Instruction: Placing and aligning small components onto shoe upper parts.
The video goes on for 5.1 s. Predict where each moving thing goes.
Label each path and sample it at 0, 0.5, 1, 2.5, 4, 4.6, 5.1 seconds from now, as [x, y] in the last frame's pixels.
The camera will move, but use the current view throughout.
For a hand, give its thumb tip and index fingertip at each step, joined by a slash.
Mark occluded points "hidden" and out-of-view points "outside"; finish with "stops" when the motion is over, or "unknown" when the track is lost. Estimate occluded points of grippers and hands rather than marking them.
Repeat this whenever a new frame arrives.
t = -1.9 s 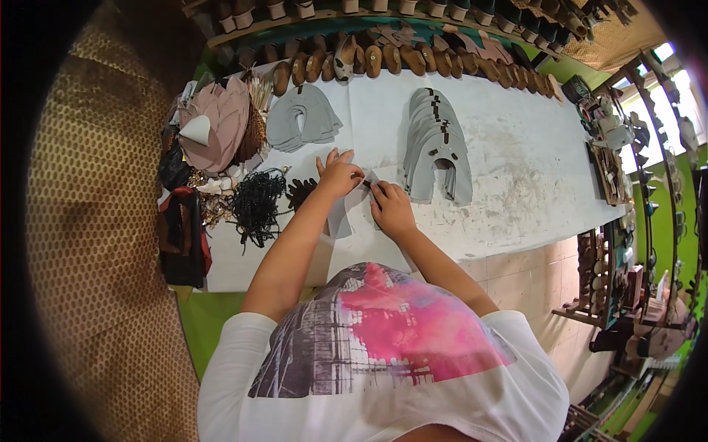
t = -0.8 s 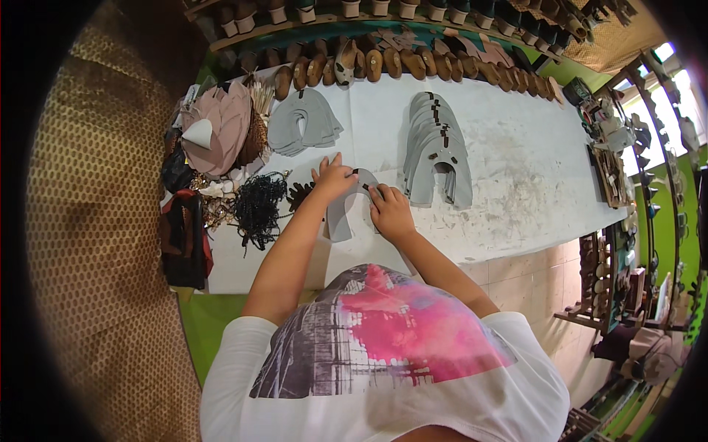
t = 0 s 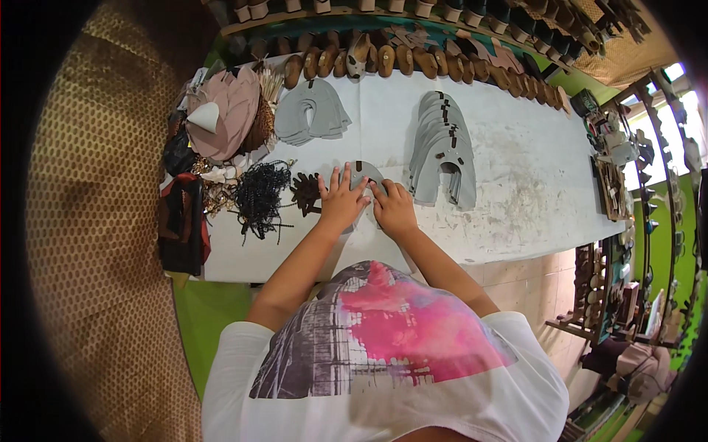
small dark brown strip: [372, 182] [364, 183] [354, 185] stops
small dark brown strip: hidden hidden [324, 182] [369, 178] [361, 167] [356, 172] [355, 183]
left hand: [368, 200]/[365, 177] [333, 203]/[324, 186] [316, 198]/[311, 184] [349, 188]/[345, 186] [348, 205]/[349, 186] [356, 209]/[351, 185] unknown
right hand: [378, 202]/[375, 184] [369, 198]/[368, 185] [328, 187]/[331, 184] [372, 179]/[373, 179] [358, 165]/[360, 175] [365, 178]/[360, 176] [365, 176]/[365, 173]

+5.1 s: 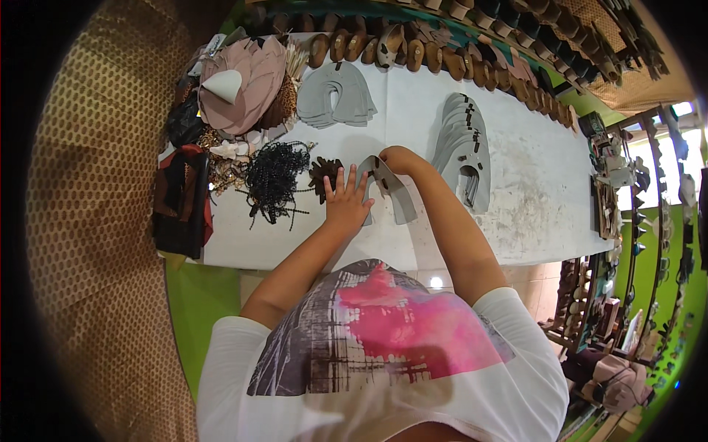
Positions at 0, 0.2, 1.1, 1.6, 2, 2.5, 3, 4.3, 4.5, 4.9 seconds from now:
right hand: [380, 168]/[380, 165] [380, 167]/[381, 164] [381, 151]/[386, 156] [377, 165]/[385, 155] [373, 175]/[381, 169] [381, 160]/[389, 151] [398, 179]/[405, 173] [396, 191]/[393, 174] stops

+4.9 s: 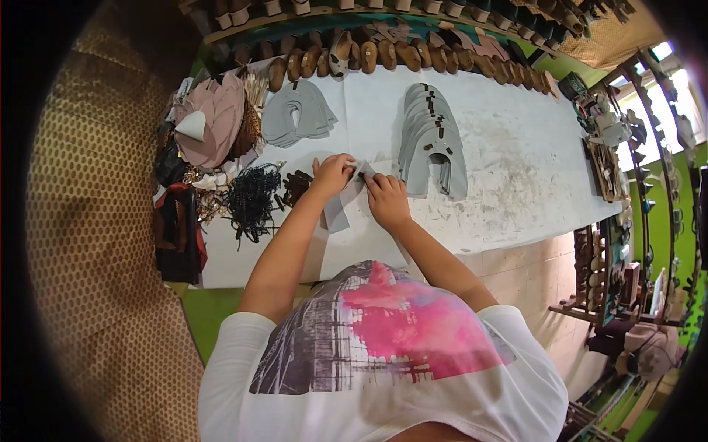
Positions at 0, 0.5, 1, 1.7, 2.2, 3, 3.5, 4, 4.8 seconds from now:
grey U-shaped shoe upper: [356, 180] [360, 180] [361, 181] [359, 171] [353, 172] [354, 173] [359, 171] [428, 162] [439, 148]
small dark brown strip: [362, 176] [366, 173] [398, 163] [444, 150] stops
left hand: [358, 175]/[358, 174] [353, 170]/[353, 168] [364, 168]/[348, 158] [348, 173]/[343, 155] [358, 196]/[345, 170] [362, 217]/[343, 191] [339, 187]/[329, 177] [403, 165]/[393, 169] [428, 160]/[432, 137]
right hand: [374, 192]/[372, 179] [375, 192]/[371, 177] [376, 193]/[371, 177] [377, 191]/[372, 175] [364, 185]/[362, 166] [367, 212]/[377, 184] [373, 177]/[375, 170] [445, 171]/[444, 165] [431, 162]/[437, 140]

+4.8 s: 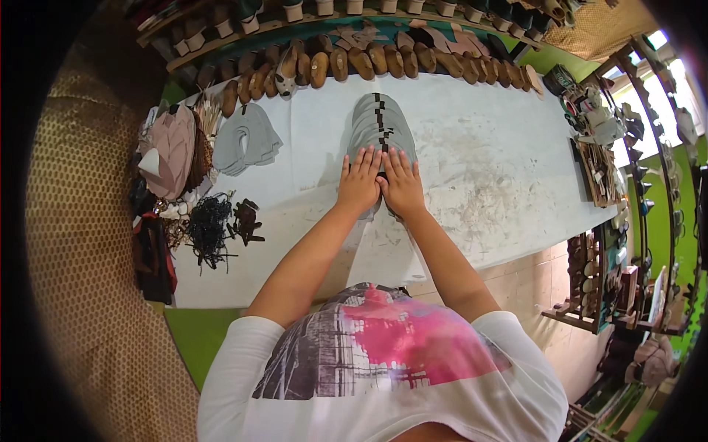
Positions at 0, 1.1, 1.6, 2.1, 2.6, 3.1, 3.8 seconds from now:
grey U-shaped shoe upper: [244, 120] [244, 120] [243, 122] [246, 120] [243, 121] [271, 183] [297, 212]
left hand: [377, 177]/[379, 151] [232, 175]/[232, 167] [228, 162]/[227, 161] [236, 156]/[236, 155] [234, 151]/[234, 145] [262, 205]/[258, 204] [314, 243]/[300, 218]
right hand: [380, 179]/[385, 154] [289, 179]/[287, 166] [272, 162]/[269, 155] [274, 157]/[270, 151] [275, 145]/[273, 143] [322, 198]/[317, 194] [310, 229]/[310, 209]

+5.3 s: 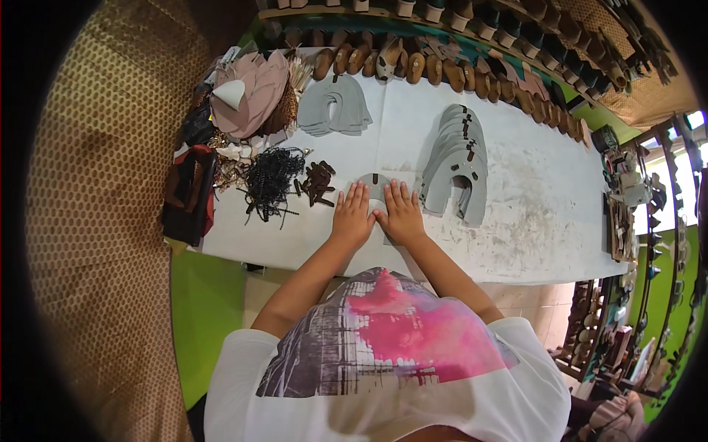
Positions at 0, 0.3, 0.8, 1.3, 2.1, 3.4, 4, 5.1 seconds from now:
grey U-shaped shoe upper: [375, 191] [377, 191] [371, 193] [378, 192] [377, 191] [381, 198] [389, 204] [380, 192]
small dark brown strip: hidden hidden hidden [334, 188] [386, 195] [388, 199] hidden [386, 194]
left hand: [375, 215]/[365, 188] [374, 233]/[361, 204] [362, 242]/[354, 212] [350, 242]/[344, 218] [371, 192]/[370, 173] [386, 193]/[380, 192] [382, 195]/[381, 191] [376, 181]/[371, 183]
right hand: [377, 212]/[386, 187] [375, 234]/[392, 204] [371, 208]/[374, 194] [334, 193]/[338, 188] [390, 198]/[393, 197] [388, 212]/[390, 204] [396, 220]/[394, 212] [391, 216]/[387, 199]

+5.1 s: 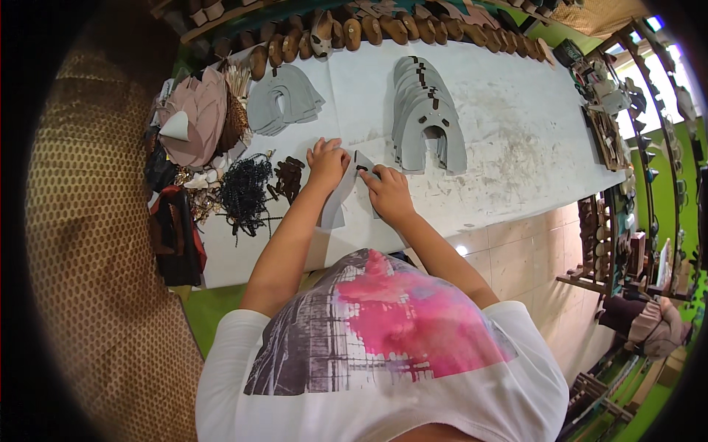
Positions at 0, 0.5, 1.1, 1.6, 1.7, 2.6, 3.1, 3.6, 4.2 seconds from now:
grey U-shaped shoe upper: [355, 168] [354, 169] [351, 165] [343, 166] [341, 166] [324, 174] [311, 181] [297, 187] [297, 187]
small dark brown strip: hidden hidden hidden hidden hidden hidden [302, 158] [303, 157] [323, 175]
left hand: [348, 158]/[344, 162] [354, 157]/[347, 162] [351, 176]/[346, 154] [356, 183]/[349, 156] [361, 191]/[349, 161] [357, 207]/[340, 179] [329, 219]/[317, 199] [310, 195]/[300, 177] [320, 180]/[317, 173]
right hand: [374, 188]/[364, 173] [373, 188]/[364, 174] [374, 187]/[371, 170] [376, 186]/[371, 167] [376, 186]/[372, 166] [356, 180]/[354, 167] [304, 161]/[305, 155] [308, 160]/[309, 157] [330, 177]/[328, 172]

